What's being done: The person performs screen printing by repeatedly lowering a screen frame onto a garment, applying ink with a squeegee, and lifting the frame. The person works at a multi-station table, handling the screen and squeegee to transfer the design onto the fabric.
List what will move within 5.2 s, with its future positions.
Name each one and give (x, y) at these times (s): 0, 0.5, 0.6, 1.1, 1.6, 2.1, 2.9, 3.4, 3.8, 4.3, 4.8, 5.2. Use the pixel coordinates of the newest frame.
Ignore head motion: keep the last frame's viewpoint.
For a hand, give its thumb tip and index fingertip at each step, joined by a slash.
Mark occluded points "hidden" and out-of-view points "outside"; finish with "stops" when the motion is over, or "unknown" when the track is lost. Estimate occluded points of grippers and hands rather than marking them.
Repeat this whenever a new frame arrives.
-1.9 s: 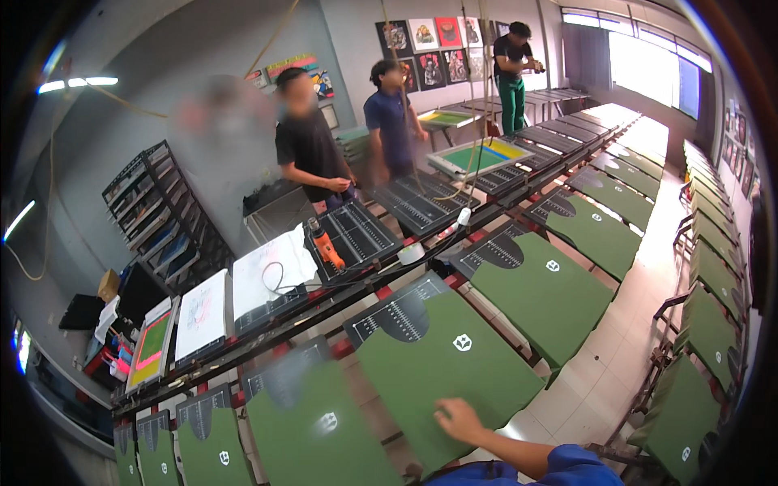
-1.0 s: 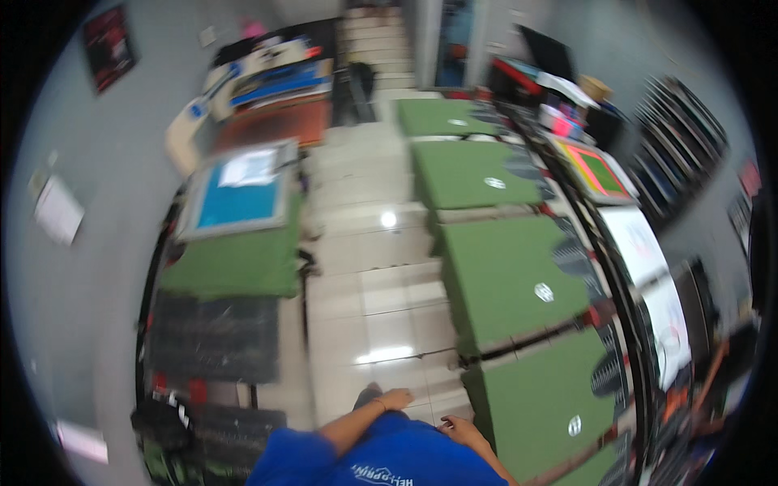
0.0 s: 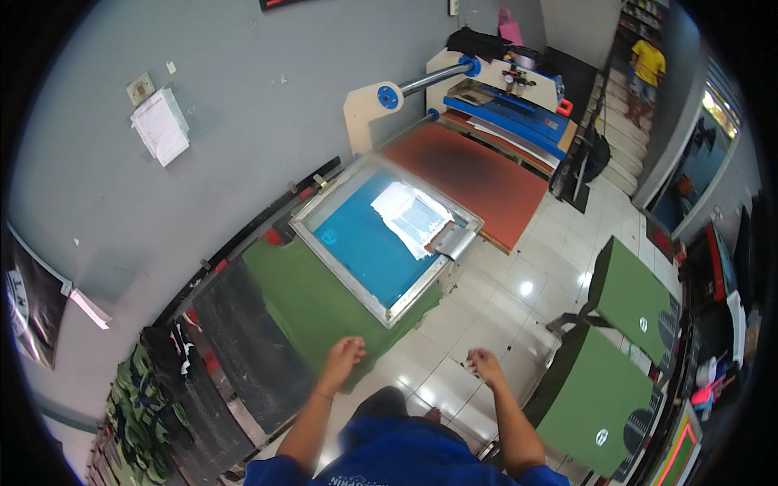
aluminium screen frame with blue mesh: (383, 237) (380, 233) (387, 232) (387, 229) (433, 194) (542, 256) (581, 261) (592, 270) (589, 276) (580, 287) (596, 259) (592, 262)
metal-handled squeegee: (452, 241) (452, 241) (452, 241) (453, 245) (439, 250) (472, 301) (523, 254) (539, 257) (534, 256) (524, 265) (548, 237) (548, 237)
left hand: (356, 341)/(361, 342) (356, 298)/(353, 299) (360, 297)/(357, 299) (342, 290)/(340, 290) (351, 199)/(357, 201) (490, 201)/(495, 216) (563, 209)/(561, 218) (578, 212)/(578, 222) (579, 211)/(577, 221) (573, 215)/(570, 224) (605, 177)/(610, 187) (520, 71)/(514, 62)
right hand: (471, 354)/(467, 353) (473, 212)/(477, 211) (469, 212)/(474, 215) (460, 214)/(468, 229) (488, 246)/(487, 264) (506, 362)/(497, 361) (527, 300)/(521, 299) (536, 301)/(531, 301) (534, 300)/(530, 304) (530, 304)/(525, 311) (536, 302)/(528, 310) (492, 288)/(487, 292)

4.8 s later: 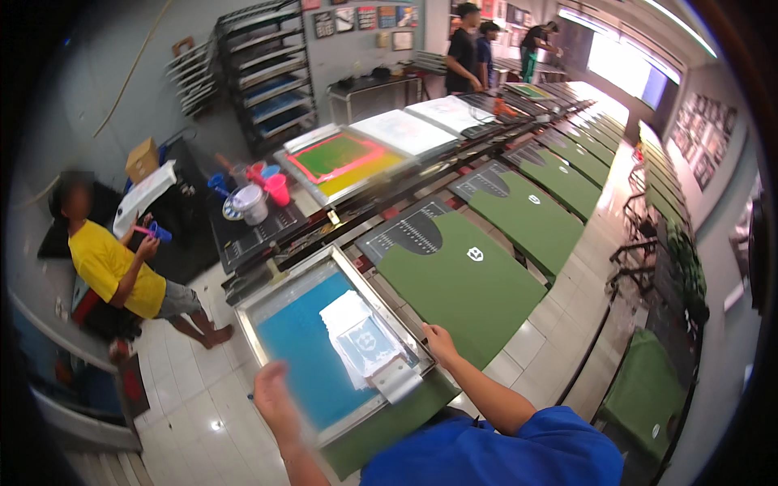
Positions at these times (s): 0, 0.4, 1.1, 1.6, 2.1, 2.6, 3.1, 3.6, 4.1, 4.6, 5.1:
metal-handled squeegee: (395, 379) (395, 379) (395, 379) (397, 379) (357, 320) (393, 369) (364, 327) (400, 381) (364, 330) (396, 384) (393, 384)
left hand: (284, 383)/(280, 371) outside (368, 439)/(374, 434) (399, 406)/(408, 407) (395, 397)/(407, 400) (405, 405)/(407, 414) (359, 340)/(358, 327) (395, 392)/(392, 378) (361, 342)/(359, 329) (405, 404)/(388, 389) (284, 422)/(293, 425)
right hand: (424, 326)/(424, 332) (454, 364)/(452, 371) (431, 344)/(426, 346) (418, 388)/(404, 376) (369, 319)/(363, 317) (404, 369)/(395, 365) (374, 326)/(367, 326) (407, 377)/(397, 374) (373, 326)/(366, 326) (413, 393)/(396, 380) (412, 340)/(412, 350)

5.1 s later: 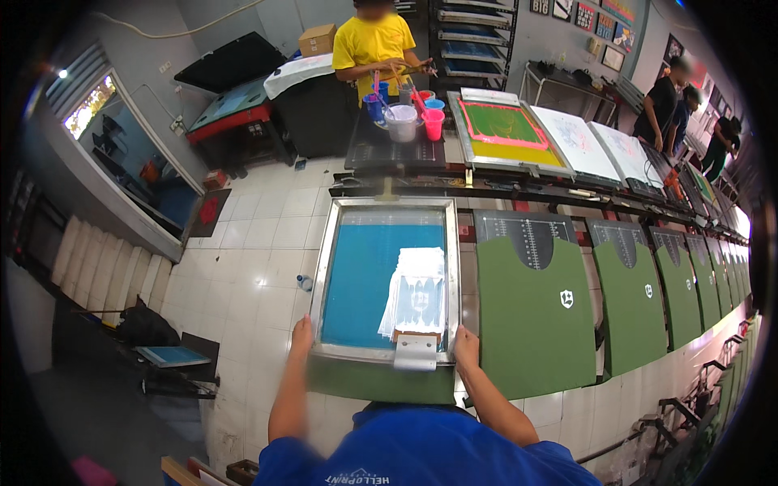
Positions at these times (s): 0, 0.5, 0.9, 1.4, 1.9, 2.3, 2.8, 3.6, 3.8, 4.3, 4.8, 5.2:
aluminium screen frame with blue mesh: (388, 279) (392, 278) (510, 291) (540, 281) (534, 280) (531, 279) (531, 278) (532, 280) (532, 280) (526, 283) stops
metal-handled squeegee: (416, 350) (423, 351) (542, 363) (576, 343) (580, 340) (580, 340) (580, 340) (580, 340) (578, 340) (574, 323) (568, 284) (577, 333)
left hand: (305, 313)/(311, 320) (311, 316)/(315, 323) (420, 340)/(420, 336) (463, 328)/(457, 328) (463, 327)/(457, 328) (447, 333)/(453, 335) (446, 334)/(451, 339) (521, 367)/(519, 377) (536, 364)/(535, 373) (545, 360)/(549, 369) (547, 359)/(551, 367) (563, 364)/(550, 364)
right hand: (461, 326)/(454, 334) (473, 327)/(468, 340) (579, 337)/(573, 351) (598, 318)/(590, 329) (593, 320)/(585, 324) (580, 326)/(573, 330) (582, 325)/(578, 330) (587, 325)/(584, 323) (569, 351)/(574, 333) (577, 330)/(575, 321) (572, 292)/(569, 286) (578, 347)/(575, 333)

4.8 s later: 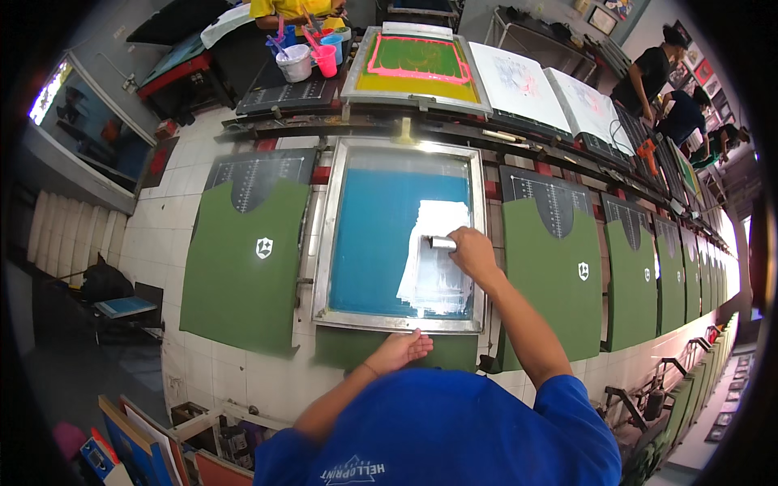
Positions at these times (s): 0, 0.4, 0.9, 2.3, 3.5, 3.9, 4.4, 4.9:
aluminium screen frame with blue mesh: (401, 234) (401, 233) (401, 233) (401, 233) (408, 232) (478, 252) (549, 249) (556, 244)
metal-handled squeegee: (442, 243) (441, 308) (447, 242) (443, 318) (449, 317) (517, 342) (585, 320) (589, 311)
left hand: (418, 328)/(427, 338) (426, 340)/(414, 337) (432, 252)/(439, 243) (429, 328)/(439, 312) (324, 280)/(324, 285) (389, 304)/(384, 299) (491, 299)/(480, 300) (499, 288)/(491, 293)
right hand: (455, 253)/(452, 244) (451, 323)/(446, 306) (456, 249)/(448, 241) (454, 326)/(446, 309) (491, 293)/(481, 298) (549, 317)/(542, 330) (600, 301)/(592, 307) (599, 293)/(594, 299)

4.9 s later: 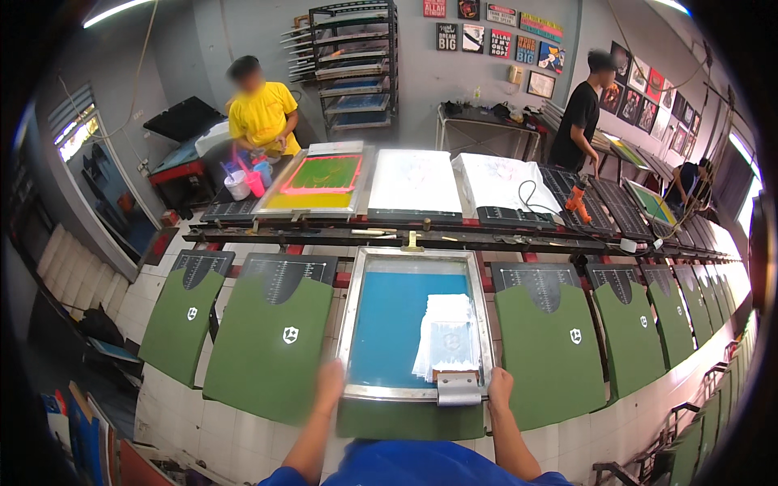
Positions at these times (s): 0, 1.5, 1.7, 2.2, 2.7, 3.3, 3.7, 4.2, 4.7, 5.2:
metal-handled squeegee: (458, 388) (451, 393) (452, 384) (449, 309) (447, 356) (451, 312) (449, 359) (446, 375) (452, 365) (444, 391)
left hand: (338, 360)/(341, 367) (398, 404)/(402, 409) (432, 410)/(438, 420) (430, 405)/(439, 416) (430, 404)/(439, 415) (432, 402)/(441, 413) (432, 403)/(442, 413) (432, 404)/(443, 413) (431, 403)/(441, 414) (436, 409)/(439, 391)
right hand: (495, 369)/(489, 376) (453, 411)/(459, 392) (460, 400)/(458, 383) (460, 318)/(457, 311) (456, 364)/(454, 356) (459, 320)/(458, 312) (456, 368)/(460, 362) (459, 388)/(452, 374) (465, 377)/(459, 364) (452, 403)/(446, 389)

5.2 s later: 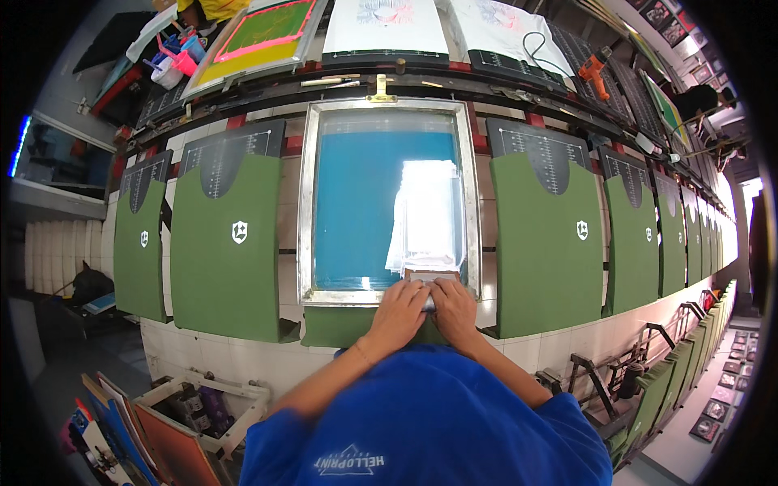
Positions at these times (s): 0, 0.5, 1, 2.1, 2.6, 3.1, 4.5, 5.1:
aluminium screen frame with blue mesh: (389, 200) (389, 200) (389, 200) (389, 200) (388, 190) (395, 194) (549, 202) (537, 203)
metal-handled squeegee: (429, 289) (434, 196) (431, 286) (433, 281) (434, 282) (434, 282) (592, 273) (583, 275)
left hand: (420, 311)/(423, 289) (421, 203)/(427, 193) (417, 301)/(428, 282) (420, 305)/(423, 283) (299, 249)/(291, 253) (299, 249)/(298, 261) (480, 249)/(471, 252) (456, 258)/(464, 257)
right hand: (439, 300)/(432, 284) (444, 202)/(436, 194) (441, 294)/(435, 279) (432, 302)/(429, 278) (460, 254)/(463, 247) (470, 252)/(471, 247) (596, 253)/(590, 249) (590, 254)/(583, 252)

